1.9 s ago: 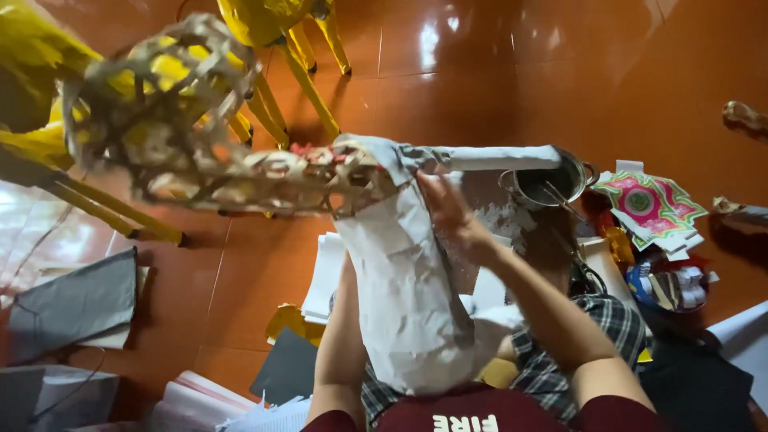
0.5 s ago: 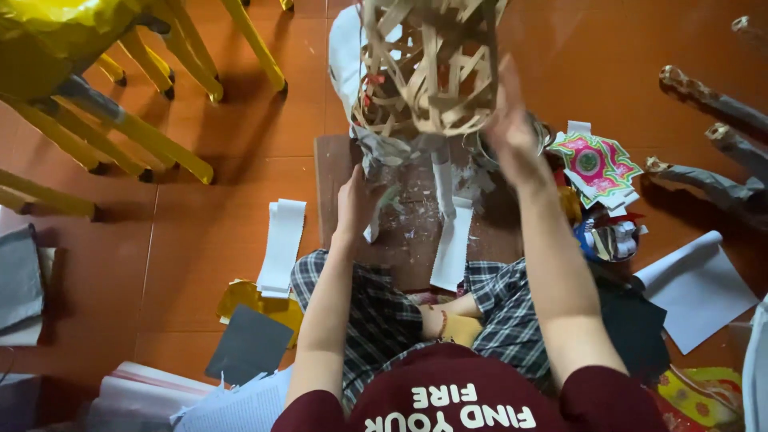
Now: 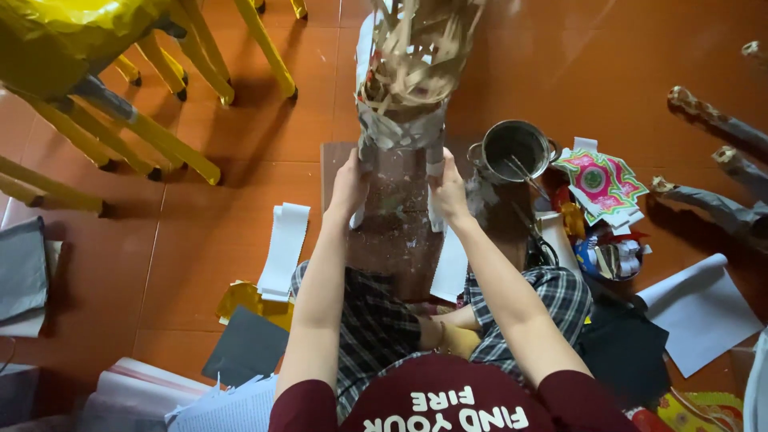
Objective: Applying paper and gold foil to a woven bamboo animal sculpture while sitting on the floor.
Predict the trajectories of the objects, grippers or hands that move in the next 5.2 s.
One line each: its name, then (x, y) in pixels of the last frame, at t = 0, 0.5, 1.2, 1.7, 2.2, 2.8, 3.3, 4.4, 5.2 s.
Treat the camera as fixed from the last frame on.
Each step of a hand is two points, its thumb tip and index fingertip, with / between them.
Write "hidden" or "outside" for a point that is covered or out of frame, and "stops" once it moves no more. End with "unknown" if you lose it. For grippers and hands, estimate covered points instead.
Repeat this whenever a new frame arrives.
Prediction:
woven bamboo animal sculpture: (402, 96) (405, 80) (414, 90) (413, 88) stops
white paper strip: hidden hidden hidden hidden hidden (448, 252) (433, 268) (393, 239) (405, 227)
thin glue brush: hidden hidden hidden hidden hidden hidden (513, 171) (464, 217) (423, 234)
left hand: (371, 173)/(364, 155) (383, 176)/(354, 129) (381, 159)/(377, 138) (380, 159)/(377, 137) (374, 204)/(351, 188) (426, 274)/(426, 276) (412, 286)/(412, 285) (398, 250)/(384, 239) (420, 255)/(400, 243)
right hand: (427, 178)/(437, 146) (461, 114)/(482, 61) outside outside (447, 221)/(451, 218) (428, 286)/(426, 274) (504, 185)/(504, 186) (485, 215)/(475, 213) (443, 258)/(436, 245)

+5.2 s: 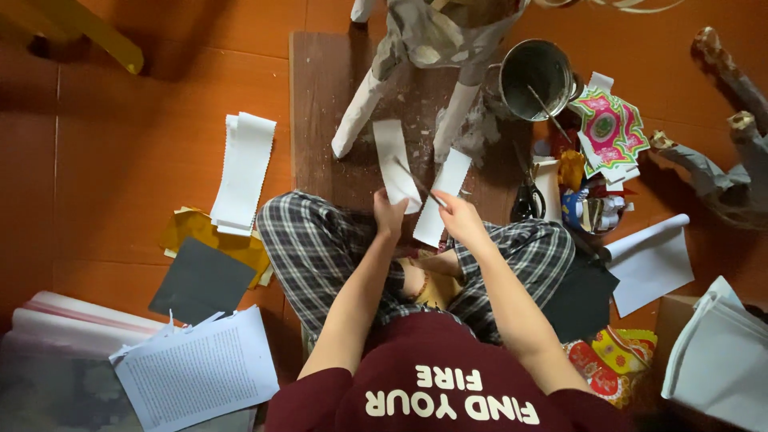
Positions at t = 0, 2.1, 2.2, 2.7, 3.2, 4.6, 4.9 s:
white paper strip: (395, 166) (391, 176) (392, 175) (400, 175) (399, 157) (392, 62) (403, 62)
thin glue brush: (419, 181) (417, 167) (429, 156) (535, 115) hidden hidden hidden
left hand: (410, 198)/(387, 183) (385, 232)/(391, 205) (391, 231)/(402, 214) (404, 204)/(408, 197) (359, 166)/(356, 159) (323, 7)/(322, 6) (330, 52)/(315, 8)
right hand: (439, 210)/(432, 193) (431, 199)/(420, 177) (435, 200)/(431, 176) (527, 146)/(531, 117) (446, 186)/(448, 175) (452, 25)/(451, 12) (474, 44)/(476, 17)

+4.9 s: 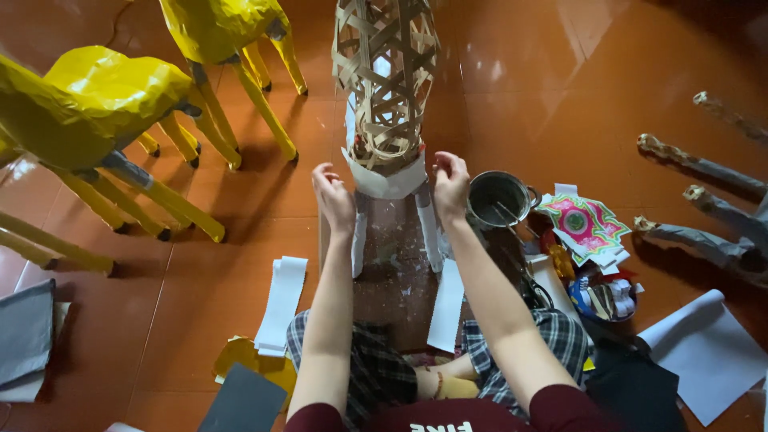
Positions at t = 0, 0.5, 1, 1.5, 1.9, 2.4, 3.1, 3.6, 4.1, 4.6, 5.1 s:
white paper strip: hidden hidden hidden hidden (429, 303) (421, 292) (398, 282) (386, 277) (383, 280) (373, 270) (397, 276)
thin glue brush: hidden hidden hidden (495, 212) (472, 222) (457, 249) (398, 261) (391, 271) (397, 300) (400, 313) (410, 316)
left hand: (342, 184)/(333, 162) (343, 173)/(349, 161) (397, 288)/(393, 287) (418, 328)/(412, 321) (424, 326)/(409, 308) (403, 304)/(400, 305) (395, 296)/(392, 302) (386, 295)/(383, 292) (387, 302)/(393, 300) (370, 283)/(376, 285) (384, 281)/(390, 276)
right hand: (432, 171)/(429, 156) (429, 188)/(415, 154) (415, 299)/(414, 288) (501, 233)/(498, 224) (484, 250)/(484, 241) (483, 244)/(470, 251) (421, 282)/(413, 274) (419, 288)/(405, 279) (422, 335)/(411, 311) (432, 348)/(417, 331) (411, 292)/(403, 282)

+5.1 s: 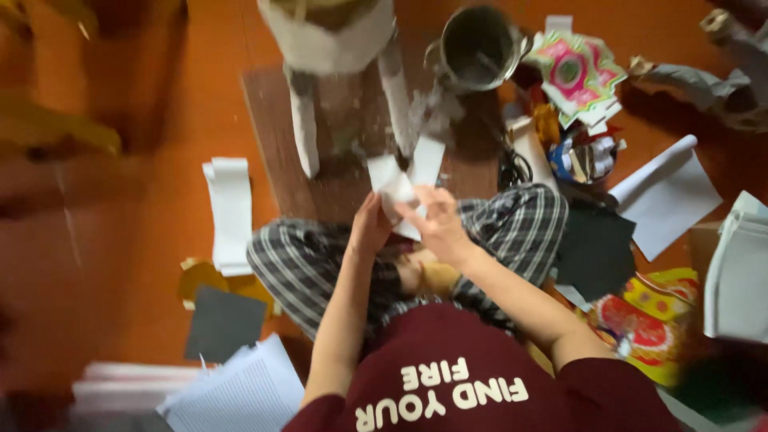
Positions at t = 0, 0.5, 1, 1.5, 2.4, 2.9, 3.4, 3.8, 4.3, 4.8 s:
white paper strip: (391, 184) (379, 180) (373, 112) (358, 88) (343, 93) (336, 94) (356, 83) stops
thin glue brush: (413, 231) (428, 237) (448, 245) (448, 245) (448, 245) (448, 245) (448, 245) (445, 217) (447, 186) (442, 215)
left hand: (377, 191)/(383, 184) (375, 197)/(342, 167) (305, 158)/(300, 153) (275, 38)/(285, 37) (254, 45)/(251, 34) (247, 41)/outside (299, 156)/(290, 151) (406, 229)/(397, 218) (411, 226)/(404, 218) (419, 219)/(416, 208)
right hand: (410, 205)/(400, 196) (398, 177)/(399, 177) (453, 90)/(449, 92) (410, 12)/(402, 14) (398, 7)/outside (380, 22)/outside (437, 185)/(440, 168) (465, 241)/(464, 217) (464, 211)/(454, 199) (455, 245)/(450, 227)

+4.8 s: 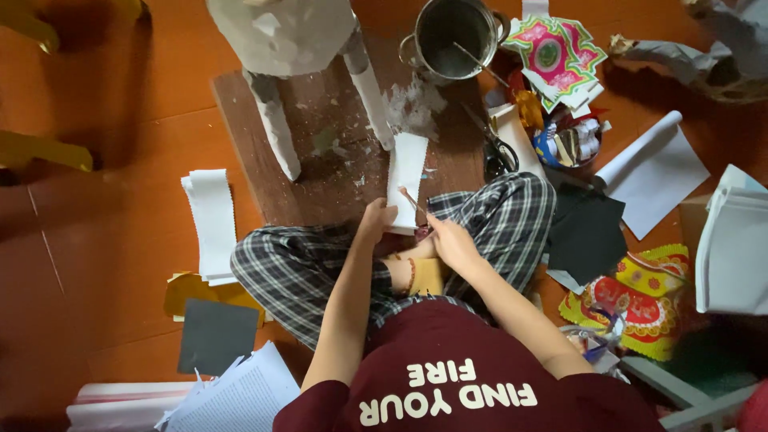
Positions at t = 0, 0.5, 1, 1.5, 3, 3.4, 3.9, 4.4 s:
white paper strip: (406, 180) (407, 174) (413, 159) (403, 187) (304, 15) (297, 12) outside (295, 17)
thin glue brush: (415, 204) (436, 162) (459, 204) (482, 78) hidden hidden hidden hidden
left hand: (398, 209)/(395, 198) (397, 195)/(398, 185) (404, 161)/(403, 147) (388, 197)/(387, 173) outside outside outside outside
right hand: (433, 234)/(428, 215) (453, 200)/(451, 178) (475, 244)/(465, 225) (469, 117)/(477, 91) outside outside outside outside

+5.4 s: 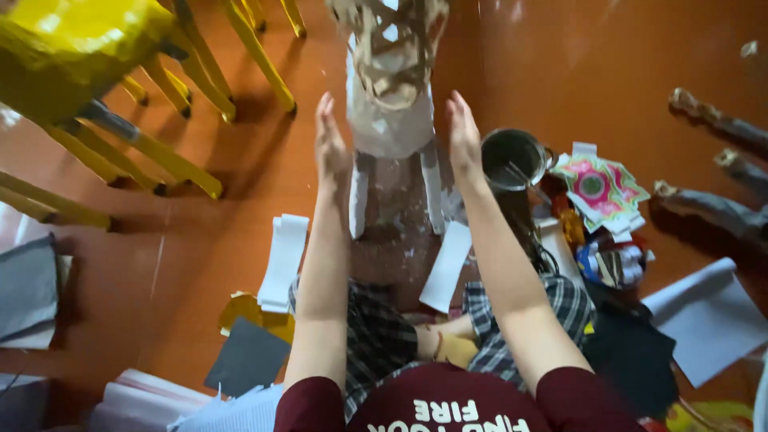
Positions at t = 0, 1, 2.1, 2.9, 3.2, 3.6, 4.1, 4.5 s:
white paper strip: hidden (454, 257) (419, 242) (417, 250) (417, 252) (411, 226) (424, 223) (431, 212)
thin glue brush: hidden (529, 167) (427, 236) (434, 234) (438, 237) (437, 258) (510, 177) hidden
left hand: (320, 118)/(333, 99) (437, 286)/(434, 277) (413, 253)/(407, 258) (411, 281)/(411, 272) (407, 284)/(409, 275) (409, 237)/(412, 228) (409, 226)/(412, 214) (407, 213)/(415, 216)
right hand: (449, 110)/(447, 97) (537, 205)/(538, 190) (455, 250)/(449, 241) (451, 271)/(445, 250) (457, 275)/(450, 253) (463, 299)/(454, 281) (520, 214)/(519, 198) (438, 238)/(429, 216)

